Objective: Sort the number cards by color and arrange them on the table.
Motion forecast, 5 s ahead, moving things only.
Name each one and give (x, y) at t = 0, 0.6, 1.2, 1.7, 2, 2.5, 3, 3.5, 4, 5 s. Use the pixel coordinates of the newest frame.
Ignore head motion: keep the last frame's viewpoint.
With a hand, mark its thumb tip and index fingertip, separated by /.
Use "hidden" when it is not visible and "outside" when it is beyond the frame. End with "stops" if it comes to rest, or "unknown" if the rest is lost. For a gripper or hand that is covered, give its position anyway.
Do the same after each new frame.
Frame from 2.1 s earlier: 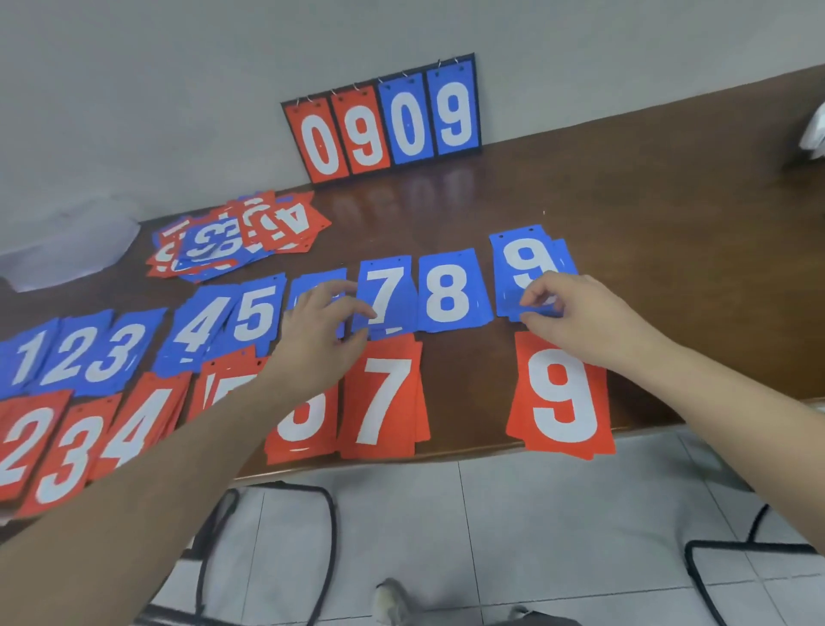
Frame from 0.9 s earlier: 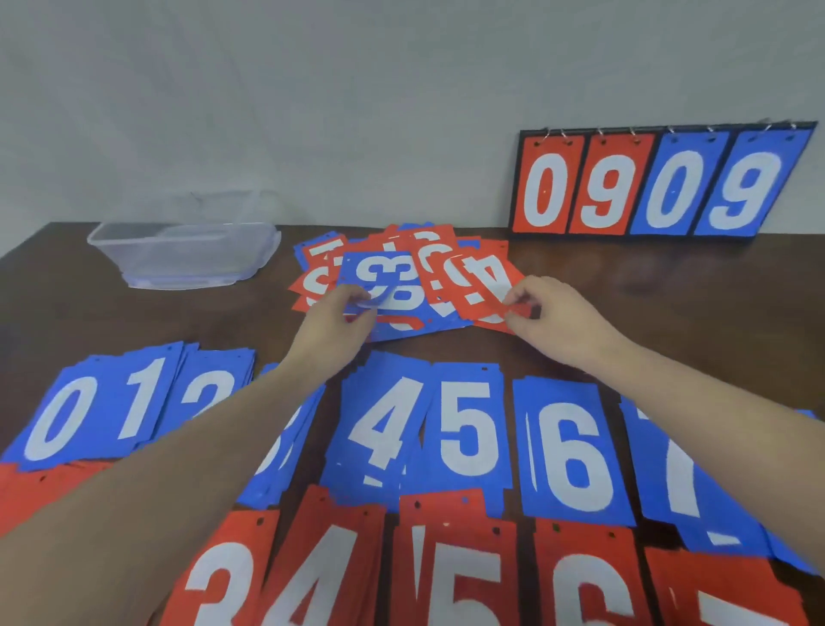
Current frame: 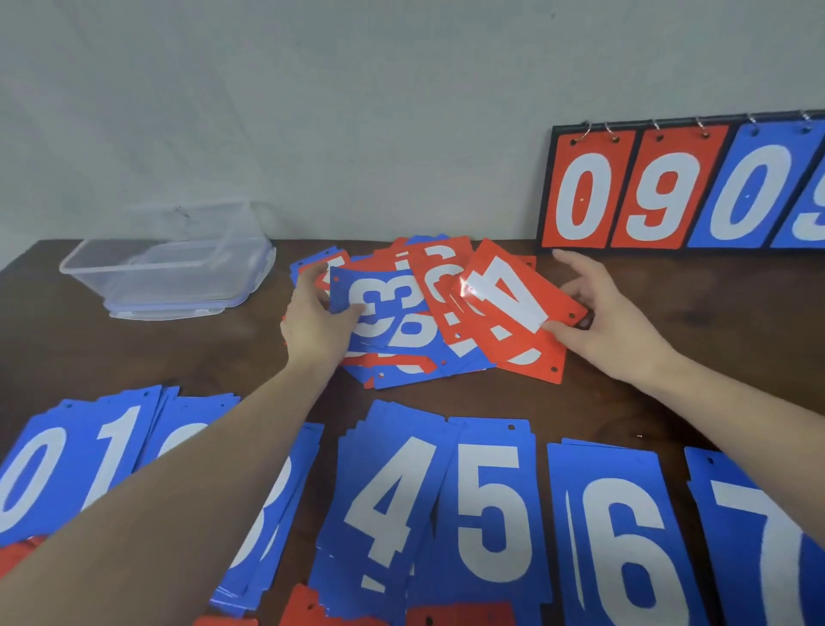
blue number 3 card: (378, 293) (332, 298) (228, 456) (215, 506) (263, 480) (249, 517) stops
red number 4 card: (513, 292) (513, 296) (432, 455) (463, 469) (477, 490) outside outside stops
red number 7 card: hidden hidden (375, 277) (375, 277) (375, 277) (375, 277) (375, 277) (375, 277) (375, 277) (383, 293)
left hand: (362, 300)/(326, 266) (303, 309)/(307, 296) (164, 475)/(143, 456) (195, 441)/(196, 432) (255, 439)/(256, 406) (243, 488)/(249, 465) (188, 546)/(199, 522) (321, 440)/(328, 410) (361, 322)/(362, 306) (386, 306)/(365, 288)
right hand: (540, 326)/(549, 260) (565, 287)/(547, 280) (459, 422)/(447, 400) (468, 427)/(475, 402) (484, 453)/(493, 429) outside/(362, 566) outside/(312, 611) (469, 470)/(459, 448) (533, 351)/(527, 335) (518, 319)/(527, 270)

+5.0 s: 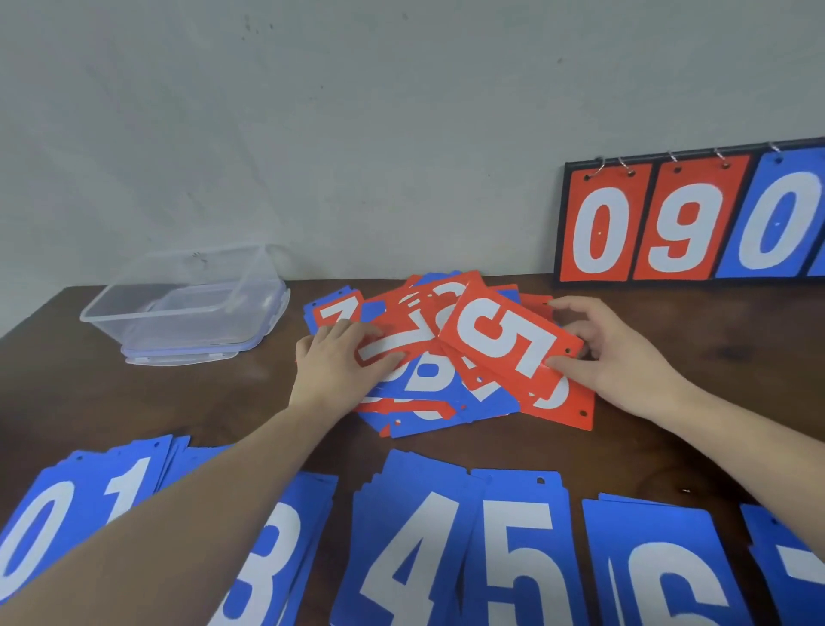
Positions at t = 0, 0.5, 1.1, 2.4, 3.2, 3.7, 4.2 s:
red number 5 card: (508, 337) (507, 342) (525, 352) (556, 625) outside stops
red number 7 card: (397, 333) (399, 336) (374, 355) (305, 569) outside outside outside
left hand: (401, 347)/(378, 328) (412, 363)/(378, 329) (370, 349)/(353, 342) (264, 583)/(239, 496) outside outside outside
right hand: (540, 358)/(547, 308) (548, 348)/(550, 332) (570, 316)/(553, 332) (561, 558)/(541, 537) outside outside outside

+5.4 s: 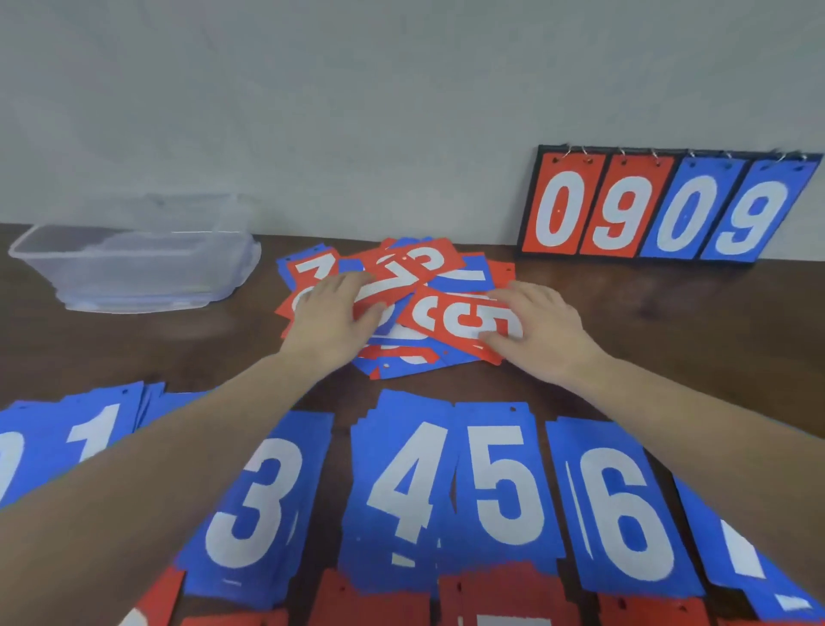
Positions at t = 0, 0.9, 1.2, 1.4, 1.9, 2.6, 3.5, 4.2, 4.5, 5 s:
red number 5 card: (478, 321) (500, 312) (509, 283) (517, 297) (724, 440) (665, 622) outside stops
red number 7 card: (385, 280) (383, 281) (377, 269) (392, 287) (534, 380) outside outside outside outside outside
left hand: (381, 301)/(370, 277) (371, 300)/(372, 266) (354, 292)/(373, 262) (365, 302)/(376, 270) (520, 421)/(501, 355) outside outside outside/(788, 552) outside outside/(724, 562)
right hand: (480, 331)/(490, 290) (523, 304)/(525, 299) (538, 285)/(540, 274) (543, 319)/(550, 308) (756, 374)/(725, 389) (653, 518)/(624, 492) (568, 615)/(541, 533) outside outside outside/(812, 466)

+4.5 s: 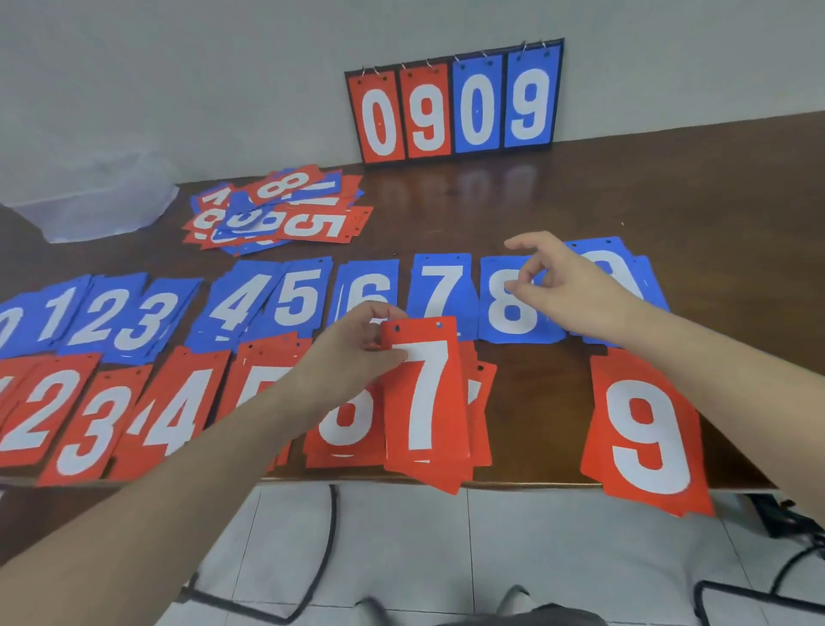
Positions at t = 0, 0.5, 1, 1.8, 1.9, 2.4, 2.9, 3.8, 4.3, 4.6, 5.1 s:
red number 7 card: (424, 390) (445, 392) stops
red number 5 card: (316, 225) (316, 225) (316, 225) (316, 225) (316, 225) (327, 217) (331, 209) (334, 187) (357, 226) (370, 265) (316, 303)
red number 8 card: (282, 185) (282, 185) (282, 185) (282, 185) (282, 185) (284, 185) (284, 184) (236, 200) (243, 238) (226, 285) (128, 329)
left hand: (404, 349)/(408, 322) (388, 339)/(386, 306) (269, 273)/(271, 254) (262, 199)/(256, 187) (268, 191)/(260, 179) (275, 195)/(270, 179) (272, 194)/(268, 177) (222, 218)/(207, 174) (203, 247)/(210, 233) (202, 306)/(165, 260) (105, 356)/(110, 343)
right hand: (508, 279)/(506, 243) (462, 280)/(454, 247) (378, 245)/(370, 233) (314, 237)/(331, 205) (314, 231)/(333, 205) (338, 229)/(338, 184) (349, 211)/(346, 196) (359, 172)/(358, 175) (383, 197)/(382, 205) (389, 250)/(381, 238) (340, 271)/(333, 279)

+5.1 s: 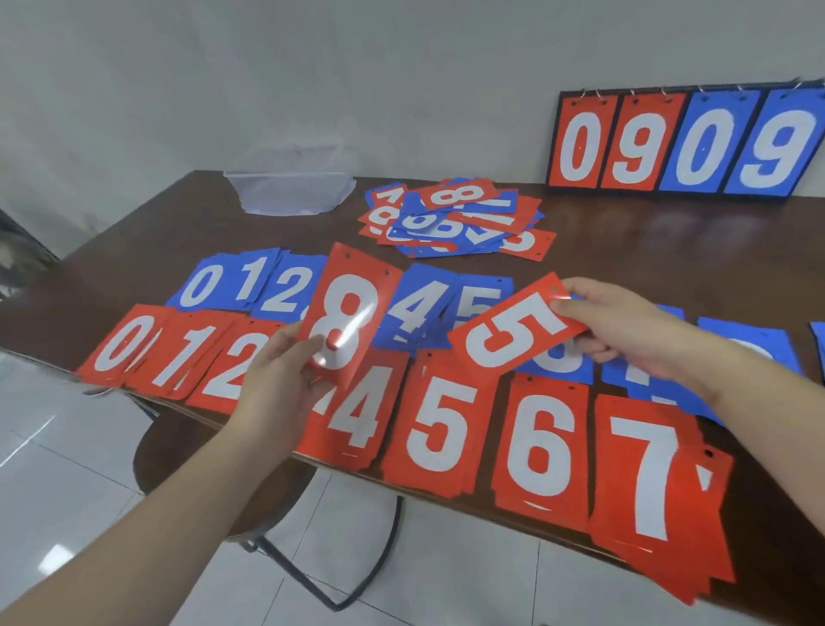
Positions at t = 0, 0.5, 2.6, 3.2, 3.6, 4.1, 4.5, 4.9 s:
red number 5 card: (516, 330) (459, 413) (462, 377) stops
red number 8 card: (346, 316) (289, 328) (735, 489) (768, 503) stops
left hand: (324, 337)/(327, 326) (261, 341)/(261, 340) (787, 521)/(774, 442) (726, 444)/(719, 399) (512, 310)/(510, 294) (414, 239)/(418, 230) (403, 213)/(404, 203) (404, 220)/(408, 215)
right hand: (552, 303)/(539, 309) (453, 356)/(460, 366) outside (819, 386)/(801, 382) (643, 306)/(627, 303) (518, 243)/(511, 232) (484, 228)/(492, 212) (488, 234)/(491, 225)

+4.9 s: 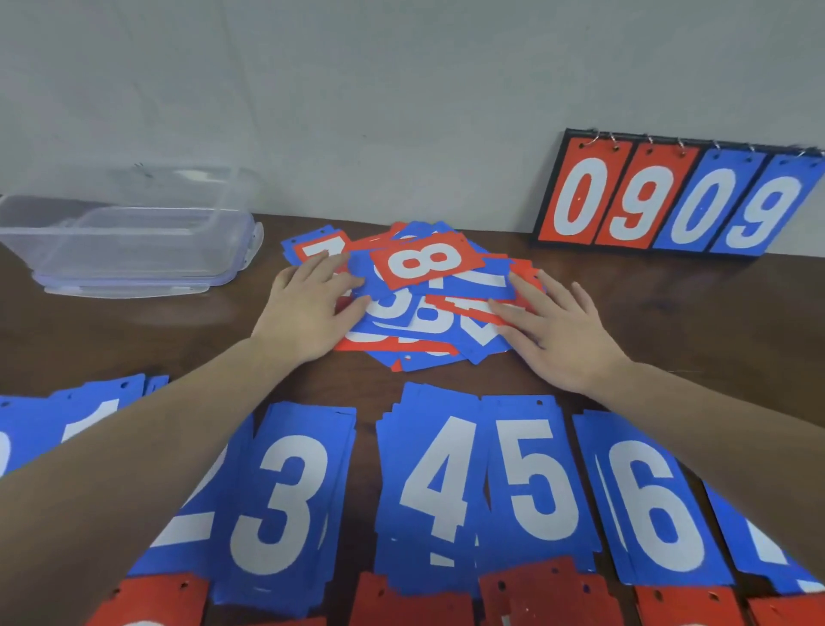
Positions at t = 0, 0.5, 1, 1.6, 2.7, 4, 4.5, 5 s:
red number 8 card: (424, 259) (423, 262) (429, 269) (427, 286) (510, 372) outside outside outside
red number 4 card: (474, 307) (517, 322) (521, 324) (516, 331) (589, 391) outside outside outside
left hand: (363, 297)/(360, 282) (415, 286)/(403, 257) (414, 282)/(408, 269) (390, 302)/(394, 295) (520, 441)/(506, 395) outside outside (648, 602)/(689, 625)
right hand: (501, 324)/(489, 300) (530, 343)/(533, 305) (533, 346)/(536, 301) (568, 334)/(544, 327) (622, 363)/(610, 337) outside/(398, 617) (489, 579)/(467, 522) outside

